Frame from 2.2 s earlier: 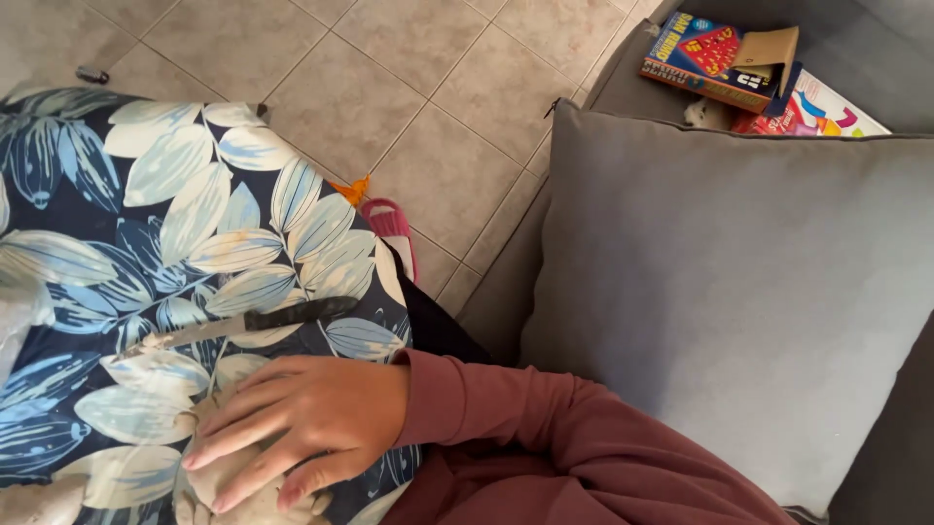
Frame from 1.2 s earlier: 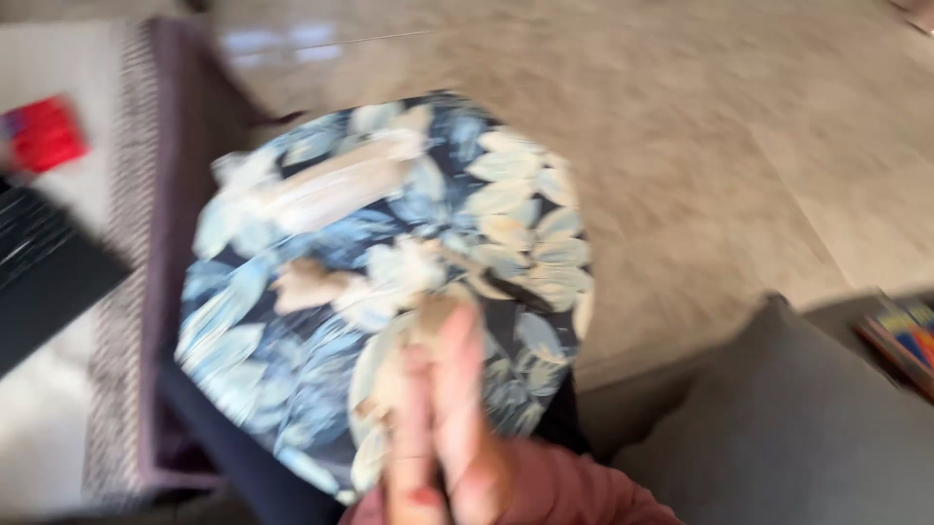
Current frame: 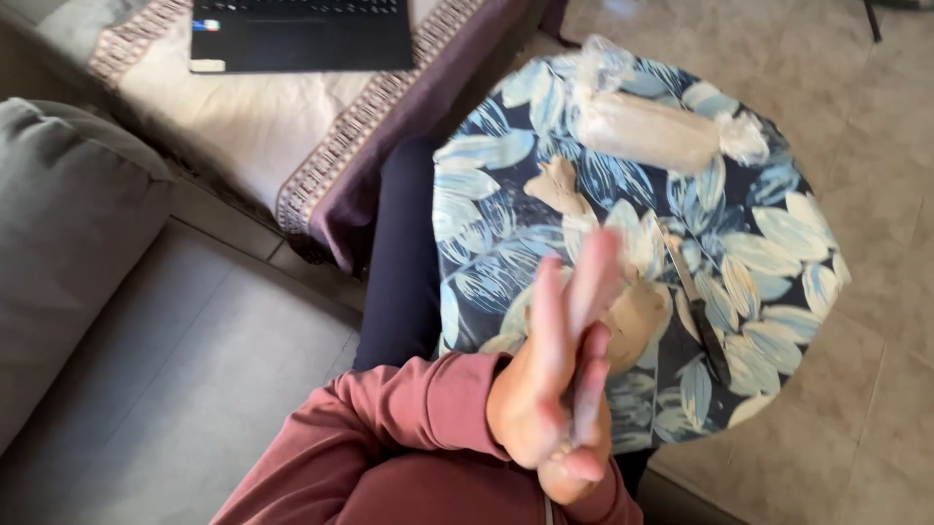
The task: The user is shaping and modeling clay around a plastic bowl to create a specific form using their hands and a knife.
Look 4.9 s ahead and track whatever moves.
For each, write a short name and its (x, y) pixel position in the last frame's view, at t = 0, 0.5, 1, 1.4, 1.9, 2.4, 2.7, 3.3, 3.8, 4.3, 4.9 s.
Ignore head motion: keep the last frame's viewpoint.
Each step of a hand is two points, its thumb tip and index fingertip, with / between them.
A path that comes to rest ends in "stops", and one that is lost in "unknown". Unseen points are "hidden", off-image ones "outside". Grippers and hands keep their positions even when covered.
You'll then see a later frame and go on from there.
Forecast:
left hand: (571, 431)/(588, 254) outside/(663, 480) outside/(585, 494) (567, 379)/(555, 287) (552, 400)/(569, 281) (533, 390)/(625, 338) (561, 410)/(626, 338) (584, 415)/(626, 300) (614, 314)/(602, 250) (611, 403)/(624, 281) (591, 366)/(627, 274)
right hand: (590, 468)/(580, 360) outside (752, 513)/(724, 472) (834, 468)/(791, 458) (615, 404)/(607, 342) (596, 422)/(580, 373) (606, 421)/(593, 368) (683, 369)/(713, 329) (669, 373)/(728, 326) (613, 397)/(669, 326) (577, 394)/(648, 335)

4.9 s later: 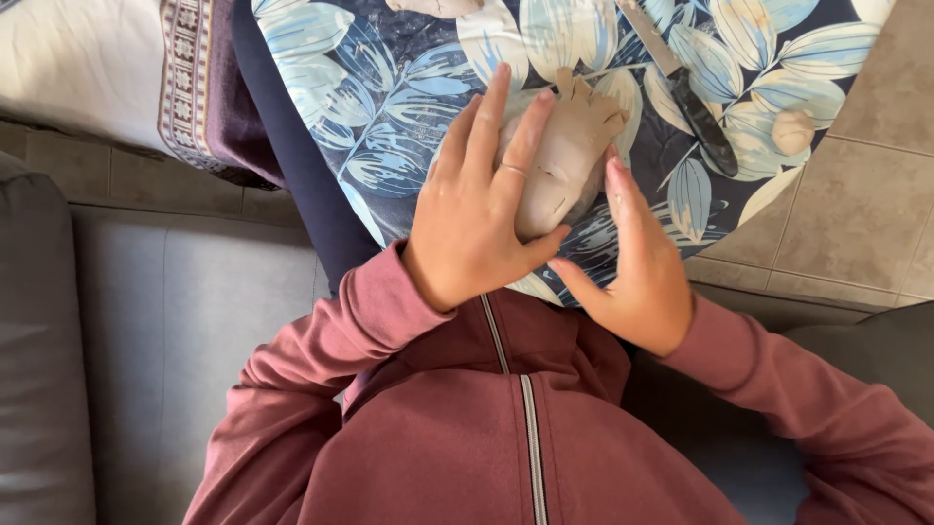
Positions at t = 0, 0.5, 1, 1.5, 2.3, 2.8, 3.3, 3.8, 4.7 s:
clay-covered clear plastic bowl: (552, 163) (536, 175) (539, 201) (521, 247) (542, 240) (576, 252) (586, 304) (520, 140) (393, 103)
black-handled knife: (677, 79) (677, 79) (677, 79) (677, 79) (677, 79) (677, 79) (677, 79) (677, 79) (478, 184)
left hand: (561, 227)/(549, 106) (540, 236)/(513, 89) (552, 272)/(557, 136) (495, 333)/(523, 202) (455, 348)/(472, 193) (500, 286)/(500, 92) (521, 317)/(546, 276) (514, 258)/(523, 227) (481, 197)/(468, 186)
right hand: (553, 265)/(607, 171) (552, 253)/(601, 196) (553, 260)/(576, 230) (558, 280)/(572, 271) (574, 242)/(615, 217) (591, 211)/(586, 207) (578, 255)/(549, 266) (729, 57)/outside (522, 282)/(506, 223)

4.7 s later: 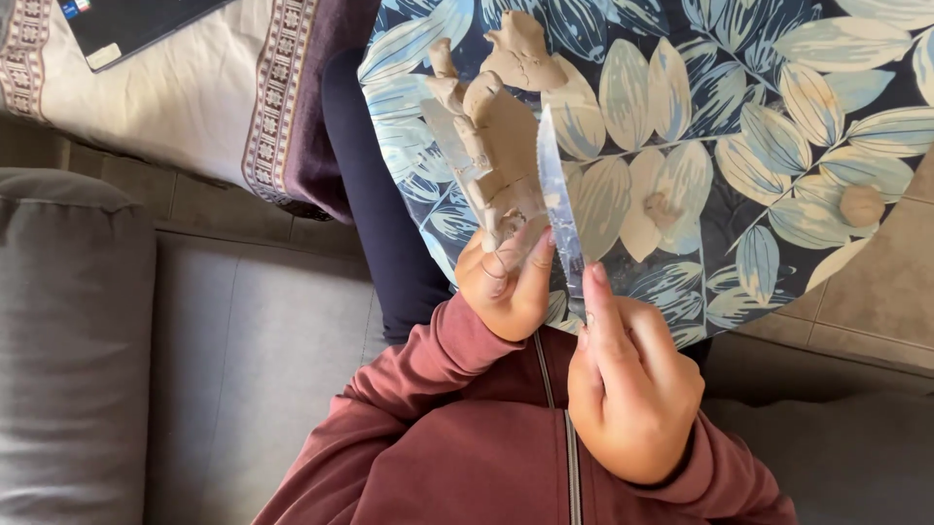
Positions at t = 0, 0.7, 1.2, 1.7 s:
clay-covered clear plastic bowl: (485, 153) (496, 166) (517, 198) (531, 237)
black-handled knife: (565, 233) (573, 244) (610, 294) (677, 361)
left hand: (552, 240)/(544, 230) (554, 249)/(554, 237) (544, 278)/(549, 264) (553, 304)/(573, 302)
right hand: (591, 324)/(587, 270) (603, 337)/(596, 275) (649, 387)/(633, 315) (768, 489)/(708, 395)

